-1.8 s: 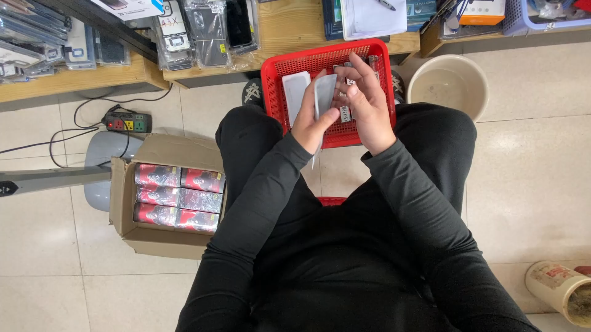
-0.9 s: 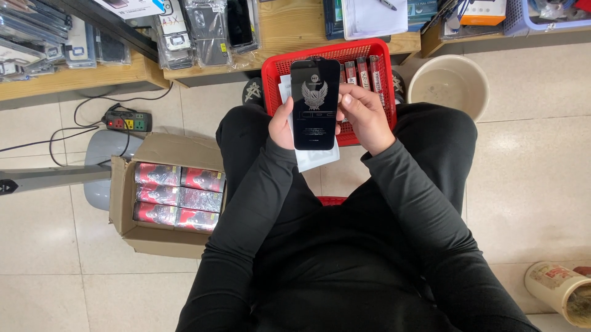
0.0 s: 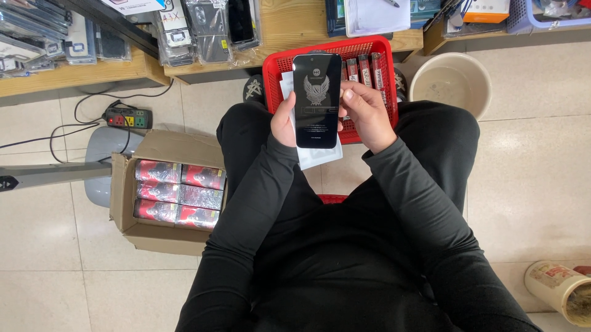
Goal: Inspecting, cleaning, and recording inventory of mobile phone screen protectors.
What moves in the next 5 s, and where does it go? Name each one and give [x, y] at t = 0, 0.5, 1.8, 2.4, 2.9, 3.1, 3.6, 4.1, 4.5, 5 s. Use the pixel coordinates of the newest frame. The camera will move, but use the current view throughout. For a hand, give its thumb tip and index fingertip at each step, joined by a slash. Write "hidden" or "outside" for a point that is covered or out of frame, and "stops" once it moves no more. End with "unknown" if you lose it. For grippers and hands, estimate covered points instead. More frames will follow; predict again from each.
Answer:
black screen protector with eagle print: [317, 101] [339, 121] [374, 111] [395, 88] [388, 89] [385, 90] [367, 91] [367, 91] [351, 102] [336, 95]
white paper sleeve: [314, 154] [319, 164] [333, 125] [342, 145] [346, 150] [346, 155] [345, 148] [348, 141] [342, 136] [330, 143]
left hand: [294, 101]/[323, 85] [320, 102]/[354, 109] [336, 115]/[334, 99] [352, 124]/[352, 126] [358, 132]/[355, 134] [360, 134]/[356, 138] [351, 119]/[354, 123] [351, 122]/[353, 121] [342, 112]/[344, 109] [332, 105]/[331, 102]
right hand: [346, 93]/[326, 91] [372, 93]/[345, 65] [376, 69]/[355, 64] [433, 52]/[395, 36] [424, 51]/[386, 39] [422, 50]/[385, 38] [401, 58]/[372, 36] [402, 58]/[377, 37] [382, 72]/[355, 58] [363, 89]/[339, 80]

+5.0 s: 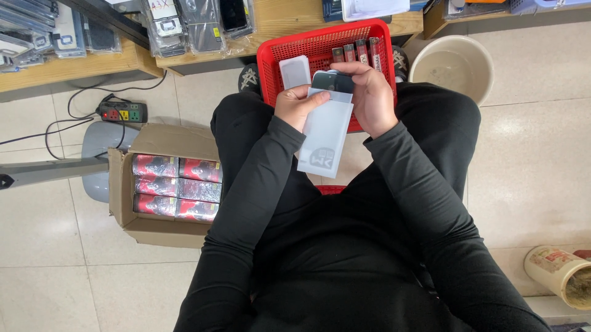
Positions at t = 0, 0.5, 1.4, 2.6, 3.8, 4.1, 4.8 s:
white paper sleeve: [326, 134] [319, 119] [326, 113] [326, 105] [313, 78] [300, 84] [297, 80]
stack of white sleeves: [295, 74] [295, 74] [295, 74] [295, 74] [295, 74] [295, 69] [293, 61]
left hand: [328, 94]/[327, 91] [321, 85]/[312, 67] [338, 98]/[325, 101] [330, 86]/[320, 94] [269, 47]/[261, 33] [271, 52]/[269, 43] [276, 55]/[277, 47]
right hand: [359, 76]/[335, 68] [325, 101]/[322, 78] [334, 88]/[332, 79] [310, 116]/[305, 110] [320, 92]/[320, 93] [309, 100]/[310, 97] [308, 95]/[319, 93]

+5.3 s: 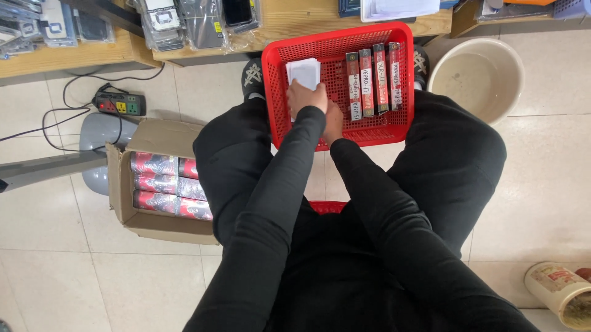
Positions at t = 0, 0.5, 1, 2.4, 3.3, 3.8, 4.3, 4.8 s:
stack of white sleeves: [304, 81] [312, 80] [310, 94] [316, 255] [302, 257] [307, 257] [305, 288] [303, 257]
left hand: [322, 84]/[294, 79] [315, 104]/[294, 93] [322, 95]/[296, 93] [318, 186]/[321, 160] [315, 180]/[306, 148] [304, 174]/[307, 151] [299, 194]/[306, 162] [310, 174]/[308, 148]
right hand: [314, 108]/[324, 100] [319, 103]/[325, 94] [312, 109]/[315, 102] [352, 172]/[353, 188] [338, 177]/[345, 179] [348, 176]/[350, 175] [364, 168]/[363, 163] [345, 174]/[344, 172]

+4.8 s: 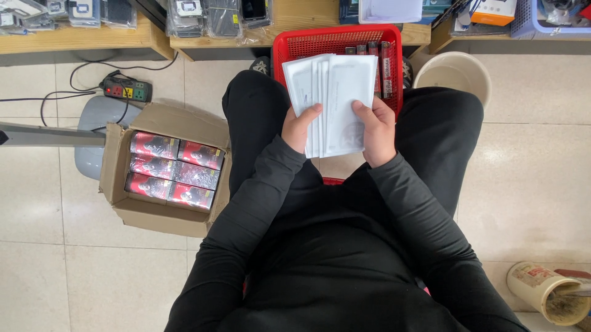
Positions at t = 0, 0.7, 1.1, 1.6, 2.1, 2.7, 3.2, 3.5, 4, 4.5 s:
stack of white sleeves: [331, 105] [335, 104] [338, 103] [339, 102] [336, 102] [333, 102] [340, 98] [338, 99] [348, 92] [335, 99]
left hand: [322, 101]/[319, 85] [320, 100]/[321, 90] [313, 101]/[314, 94] [314, 95]/[315, 87] [310, 99]/[307, 93] [325, 96]/[318, 88] [316, 93]/[316, 92] [329, 99]/[324, 96] [310, 90]/[315, 88] [315, 93]/[314, 88]
right hand: [353, 97]/[352, 99] [358, 94]/[354, 93] [359, 92]/[355, 94] [362, 92]/[358, 93] [359, 93]/[354, 95] [355, 94]/[350, 92] [370, 90]/[364, 88] [360, 92]/[354, 89] [388, 84]/[382, 79] [360, 93]/[358, 86]

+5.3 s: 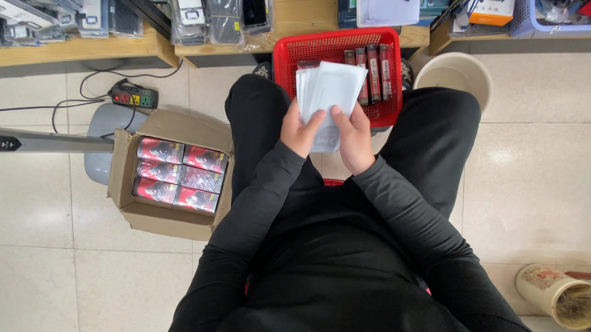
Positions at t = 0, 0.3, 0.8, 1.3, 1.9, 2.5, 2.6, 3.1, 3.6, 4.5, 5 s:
stack of white sleeves: [330, 103] [259, 132] [262, 158] [302, 101] [422, 34] [388, 60] [381, 75] [377, 175] [334, 236] [373, 227] [330, 226]
red tempered glass box: [307, 65] [307, 65] [307, 65] [307, 65] [308, 81] [332, 49] [336, 39] [310, 102] [294, 131] [291, 138] [280, 136]
left hand: [326, 110]/[316, 94] [265, 143]/[249, 115] [255, 168]/[237, 123] [340, 116]/[269, 76] [326, 98]/[301, 79] [352, 59]/[318, 57] [350, 60]/[313, 48] [326, 167]/[296, 114] [316, 186]/[286, 152] [303, 207]/[287, 160] [295, 192]/[274, 152]
right hand: [333, 102]/[331, 93] [271, 146]/[276, 120] [256, 164]/[251, 138] [293, 118]/[302, 104] [398, 34]/[403, 39] [368, 60]/[376, 58] [356, 81]/[369, 71] [345, 187]/[368, 165] [318, 254]/[339, 252] [348, 240]/[366, 228] [321, 250]/[329, 221]

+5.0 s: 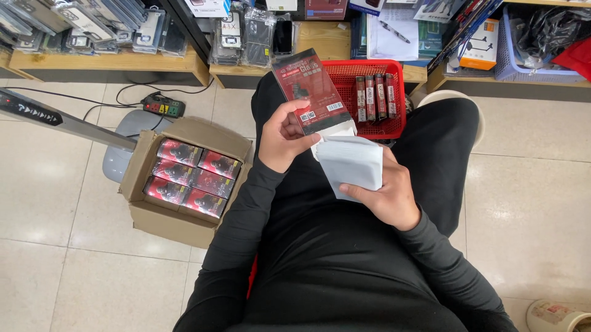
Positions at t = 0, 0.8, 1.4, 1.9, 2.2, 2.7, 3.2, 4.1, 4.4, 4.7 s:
stack of white sleeves: [350, 166] [348, 164] [351, 164] [352, 169] [356, 163] [336, 137] [359, 134] [361, 144] hidden hidden
red tempered glass box: [311, 94] [303, 65] [310, 71] [319, 75] [327, 75] [264, 81] [289, 114] [295, 141] [305, 141] [311, 147]
left hand: [321, 137]/[306, 103] [316, 134]/[303, 92] [320, 145]/[312, 102] [318, 135]/[298, 82] [325, 133]/[287, 76] [279, 100]/[271, 90] [311, 132]/[299, 119] [330, 158]/[324, 146] [338, 158]/[326, 140] [339, 158]/[321, 138]
right hand: [341, 189]/[349, 163] [336, 173]/[338, 174] [337, 168]/[339, 167] [338, 169]/[342, 165] [337, 150]/[342, 151] [361, 136]/[351, 131] [372, 136]/[377, 122] [371, 146]/[374, 129] [365, 155]/[365, 130] [360, 157]/[363, 137]

